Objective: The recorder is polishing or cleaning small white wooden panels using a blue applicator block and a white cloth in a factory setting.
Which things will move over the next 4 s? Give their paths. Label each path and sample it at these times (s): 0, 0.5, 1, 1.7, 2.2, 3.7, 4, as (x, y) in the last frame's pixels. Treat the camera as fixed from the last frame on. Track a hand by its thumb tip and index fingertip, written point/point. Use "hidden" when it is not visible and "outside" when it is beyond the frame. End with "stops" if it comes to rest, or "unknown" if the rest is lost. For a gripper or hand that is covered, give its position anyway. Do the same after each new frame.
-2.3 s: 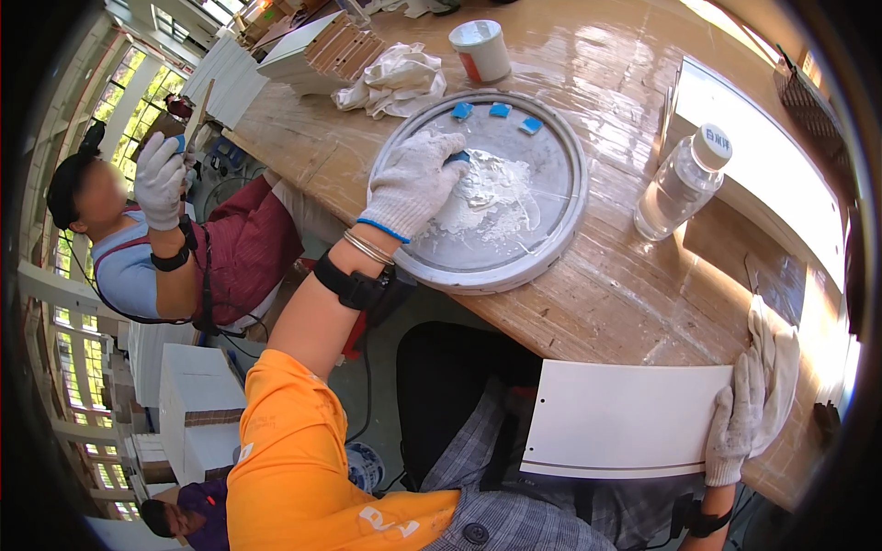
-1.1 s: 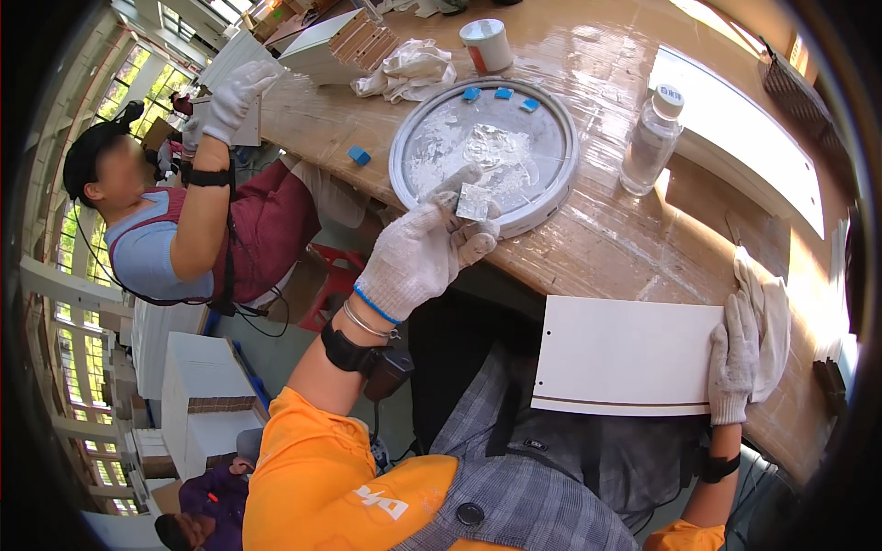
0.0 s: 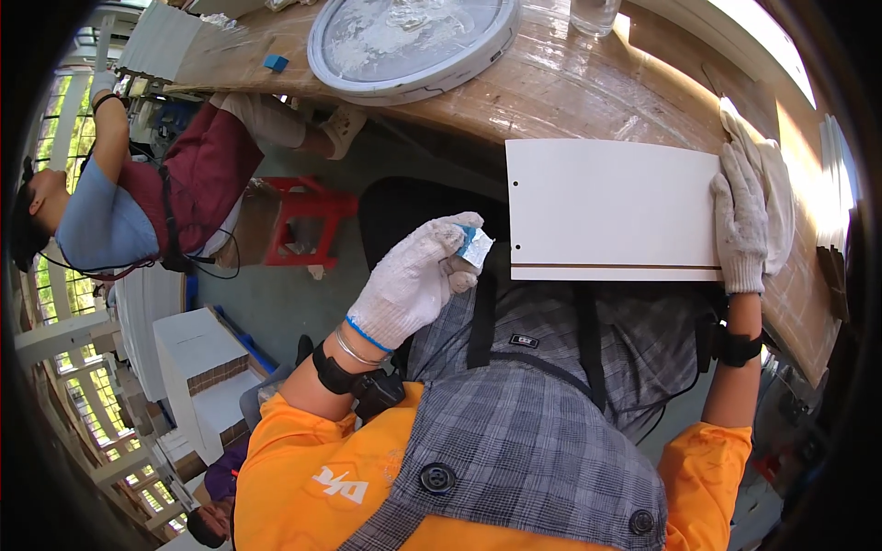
blue applicator block: (473, 247) (488, 251) (494, 250) (493, 254) (493, 247) (496, 255) (462, 207)
left hand: (444, 227)/(473, 218) (495, 265)/(479, 223) (497, 264)/(490, 224) (498, 269)/(494, 230) (495, 260)/(493, 223) (493, 261)/(495, 224) (460, 217)/(464, 181)

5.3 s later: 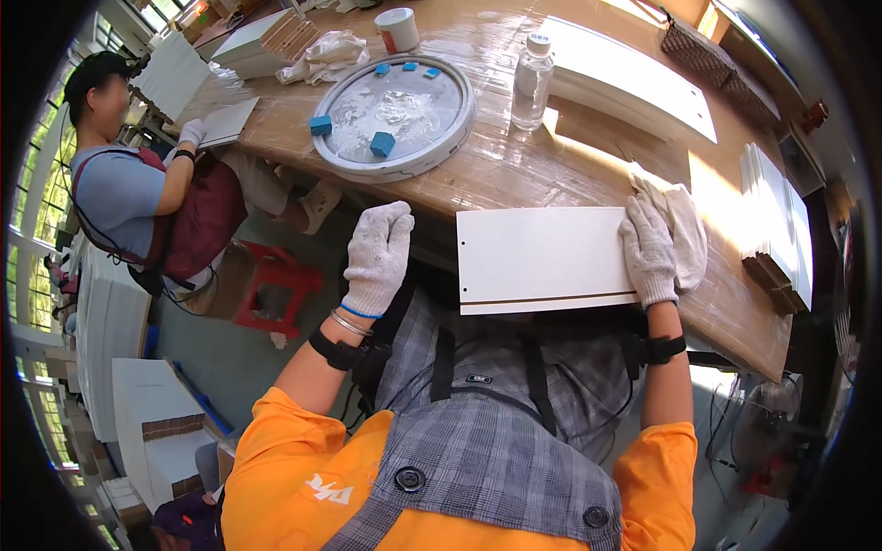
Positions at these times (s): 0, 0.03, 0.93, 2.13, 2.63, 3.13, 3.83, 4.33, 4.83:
blue applicator block: (382, 143) (382, 143) (382, 143) (376, 133) (479, 173) (536, 187) (562, 181) (560, 175) (551, 176)
white grooved wooden panel: (551, 259) (551, 260) (549, 254) (466, 265) (457, 266) (464, 262) (474, 267) stops
left hand: (413, 227)/(399, 202) (420, 233)/(408, 211) (465, 267)/(474, 260) (420, 312)/(429, 293) (409, 309)/(416, 290) (406, 313)/(412, 291) (401, 315)/(408, 297) stops
right hand: (627, 226)/(633, 203) (627, 225)/(633, 202) (671, 282)/(658, 270) (383, 146)/(409, 128) (511, 183)/(489, 163) (562, 201)/(548, 176) (580, 175)/(569, 167) (585, 172)/(574, 162) (559, 193)/(562, 164)

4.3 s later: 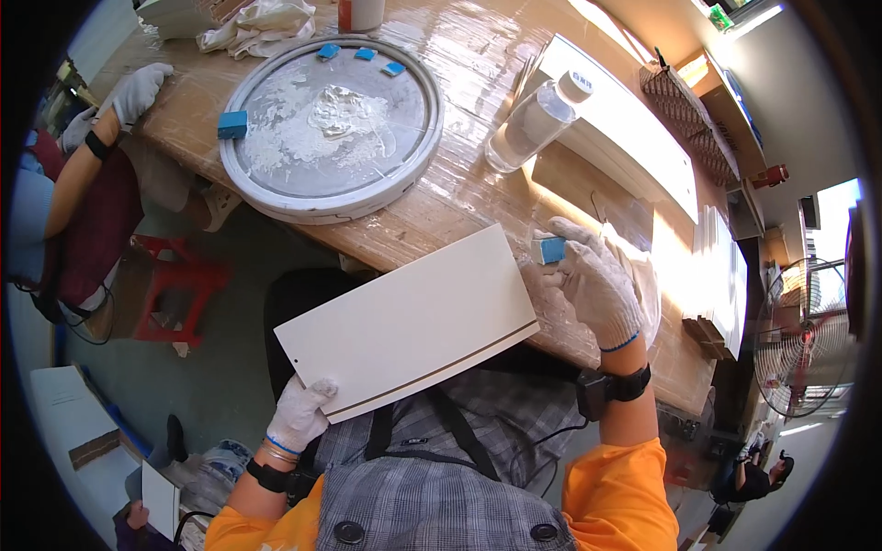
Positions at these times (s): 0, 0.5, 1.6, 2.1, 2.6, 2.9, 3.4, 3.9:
blue applicator block: (549, 249) (537, 248) (528, 246) (528, 252) stops
right hand: (574, 246)/(558, 225) (536, 261)/(544, 226) (531, 265)/(534, 229) (532, 271)/(535, 236) stops

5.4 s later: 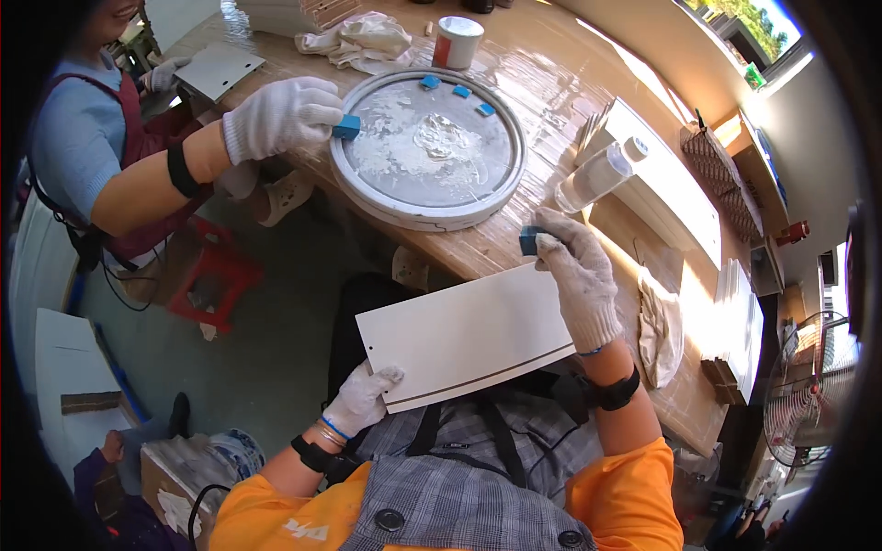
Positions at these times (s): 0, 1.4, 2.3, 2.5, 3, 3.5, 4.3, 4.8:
blue applicator block: (531, 241) (471, 193) stops
white grooved wooden panel: (469, 335) (547, 388) (743, 338) (739, 329) stops
white grooved wooden panel: (664, 176) (664, 176) (664, 176) (664, 176) (664, 176) (702, 223) (543, 371) (516, 368)
white cloth: (660, 331) (660, 331) (660, 331) (660, 331) (660, 331) (660, 331) (663, 309) (550, 286)
left hand: (393, 374)/(401, 348) (465, 373)/(471, 361) (398, 328)/(405, 327) (390, 330)/(396, 327) (392, 322)/(401, 314) (393, 327)/(407, 322) (451, 344)/(495, 335) (455, 344)/(485, 338)
right hand: (541, 238)/(537, 216) (610, 428)/(619, 412) (735, 355)/(732, 351) (725, 351)/(718, 347) (693, 258)/(711, 240) (703, 261)/(712, 235) (653, 323)/(666, 297) (564, 315)/(570, 276)

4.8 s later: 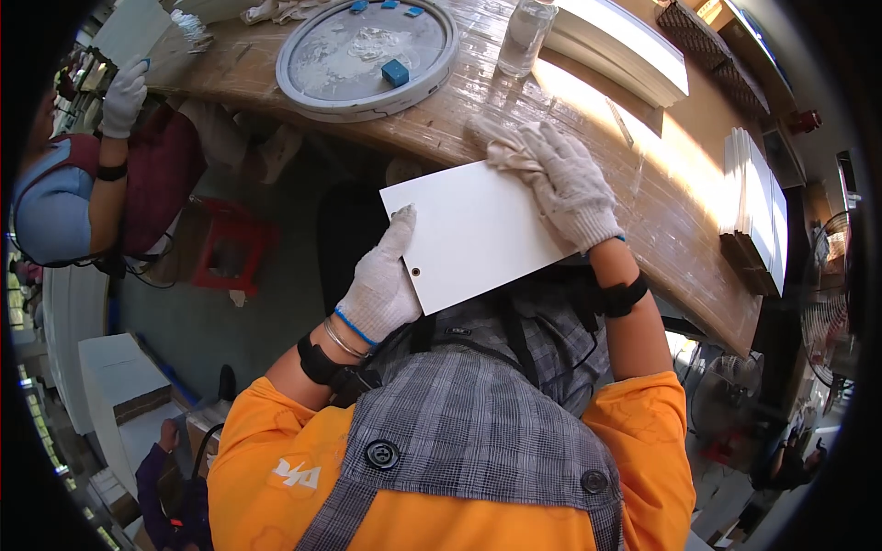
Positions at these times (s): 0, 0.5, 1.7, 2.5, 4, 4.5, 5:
blue applicator block: (395, 73) (395, 73) (395, 73) (395, 73) (395, 73) (400, 69) (379, 35)
white grooved wooden panel: (480, 231) (612, 169) (517, 238) (507, 232) (442, 223) (420, 214) (421, 207)
white cloth: (507, 147) (431, 217) (639, 170) (660, 201) stops
left hand: (408, 212)/(446, 207) (472, 254)/(502, 232) (438, 260)/(392, 189) (404, 268)/(423, 239) (359, 257)/(376, 244) (379, 253)/(393, 241) (376, 254)/(401, 250)
right hand: (534, 177)/(532, 136) (540, 229)/(529, 140) (661, 197)/(665, 165) (690, 225)/(684, 218) (528, 127)/(535, 112) (406, 83)/(424, 58) (404, 42)/(406, 29)

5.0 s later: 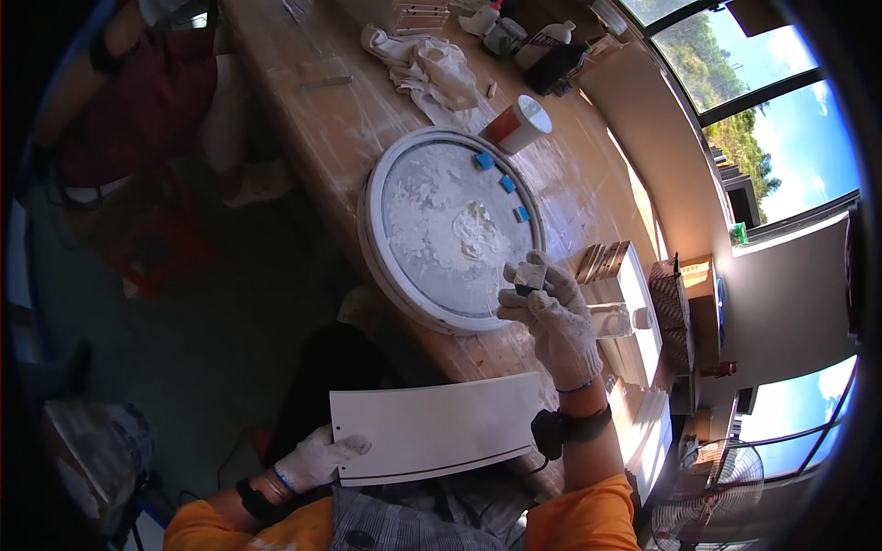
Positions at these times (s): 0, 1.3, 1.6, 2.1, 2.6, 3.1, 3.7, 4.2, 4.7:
blue applicator block: (529, 278) (483, 215) (485, 216) (491, 213) (508, 214) (560, 315) (552, 372) stops
white grooved wooden panel: (438, 430) (434, 431) (433, 430) (434, 431) (432, 430) (425, 427) (413, 421) stops
left hand: (361, 436)/(374, 428) (366, 448)/(372, 432) (365, 446)/(373, 435) (366, 445)/(375, 436) (365, 443)/(374, 433) (347, 439)/(359, 424) (328, 437)/(334, 416) (325, 446)/(331, 411) (330, 438)/(333, 415)
right hand: (533, 293)/(528, 258) (497, 232)/(487, 200) (499, 232)/(487, 201) (503, 227)/(492, 199) (517, 226)/(518, 200) (588, 318)/(558, 303) (548, 383)/(562, 356) (541, 383)/(556, 355) (539, 383)/(560, 354)

